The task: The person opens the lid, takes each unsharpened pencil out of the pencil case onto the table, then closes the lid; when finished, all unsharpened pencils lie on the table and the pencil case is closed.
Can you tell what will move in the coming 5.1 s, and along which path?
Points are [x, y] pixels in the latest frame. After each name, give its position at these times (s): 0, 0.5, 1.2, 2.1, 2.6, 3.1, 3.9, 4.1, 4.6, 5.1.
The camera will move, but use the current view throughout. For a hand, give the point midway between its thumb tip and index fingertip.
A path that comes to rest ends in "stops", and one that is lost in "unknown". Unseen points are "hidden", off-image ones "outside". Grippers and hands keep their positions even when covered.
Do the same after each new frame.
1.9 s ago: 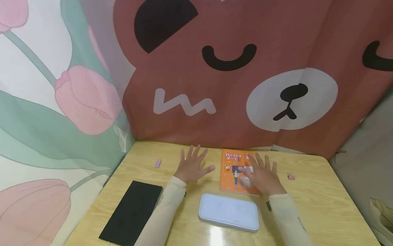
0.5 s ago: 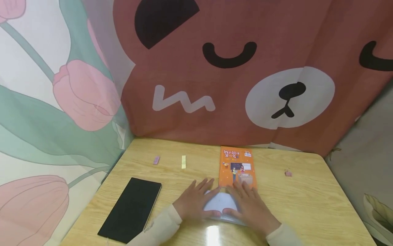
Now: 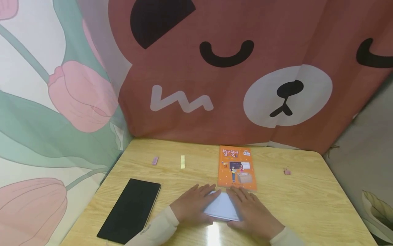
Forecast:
light blue pencil case: [225, 207] [224, 207] [225, 206] [227, 203] [227, 201] [227, 198] stops
pink striped pencil: hidden hidden hidden hidden hidden hidden hidden [227, 199] [244, 194] [278, 202]
left hand: [219, 206] [218, 206] [218, 204] [204, 199] [208, 198] stops
right hand: [229, 206] [229, 208] [228, 207] [237, 186] [238, 180] [236, 181] [229, 203] [230, 203] [249, 198] [279, 206]

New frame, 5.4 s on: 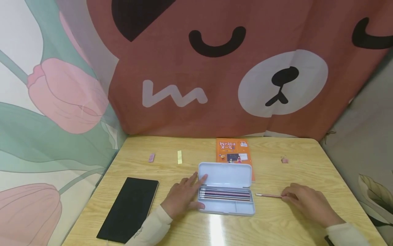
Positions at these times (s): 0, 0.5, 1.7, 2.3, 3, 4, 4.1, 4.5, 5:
dark gray striped pencil: hidden hidden [226, 193] [226, 192] [246, 189] [286, 205] stops
right hand: [284, 200] [284, 201] [231, 196] [233, 197] [259, 194] [293, 208] [293, 208] [284, 203] [239, 194]

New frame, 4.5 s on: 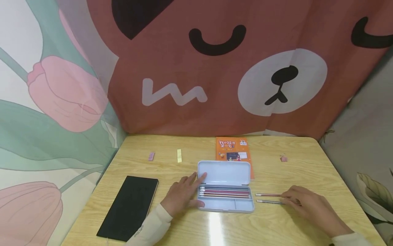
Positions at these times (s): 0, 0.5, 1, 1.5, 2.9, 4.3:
pink striped pencil: hidden hidden [225, 192] [227, 189] [279, 190] [280, 190]
right hand: [283, 201] [239, 192] [227, 195] [229, 193] [281, 193] [240, 195]

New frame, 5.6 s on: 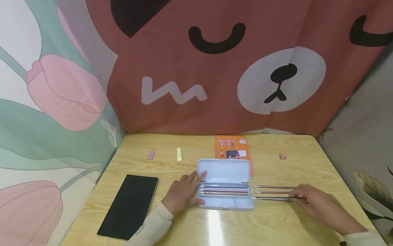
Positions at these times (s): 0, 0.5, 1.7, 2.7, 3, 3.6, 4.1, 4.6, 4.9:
black striped pencil: [278, 198] [286, 205] stops
dark purple pencil with lettering: hidden hidden hidden [225, 187] [225, 189] [228, 190] [277, 194] [287, 207] [287, 207]
right hand: [293, 202] [302, 209] [269, 193] [228, 191] [228, 192] [234, 191] [276, 197] [292, 212] [291, 212]

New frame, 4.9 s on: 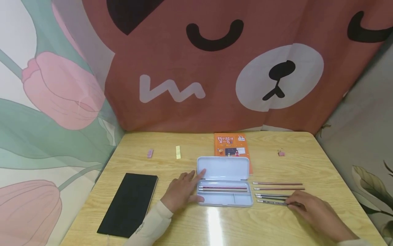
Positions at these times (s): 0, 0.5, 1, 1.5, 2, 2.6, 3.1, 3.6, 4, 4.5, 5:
red striped pencil: [223, 188] [223, 188] [223, 188] [224, 187] [231, 184] [272, 178] [276, 179] stops
right hand: [289, 208] [276, 194] [241, 186] [232, 190] [241, 187] [280, 181] [285, 182] [285, 182] [273, 179] [245, 186] [236, 190]

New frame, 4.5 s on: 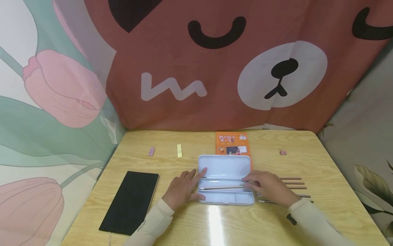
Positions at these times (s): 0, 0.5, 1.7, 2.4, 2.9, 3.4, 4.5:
gold striped pencil: [224, 188] [224, 188] [273, 195] [288, 208] stops
right hand: [246, 185] [237, 189] [290, 202] [305, 213] [300, 207] [265, 189] [239, 193]

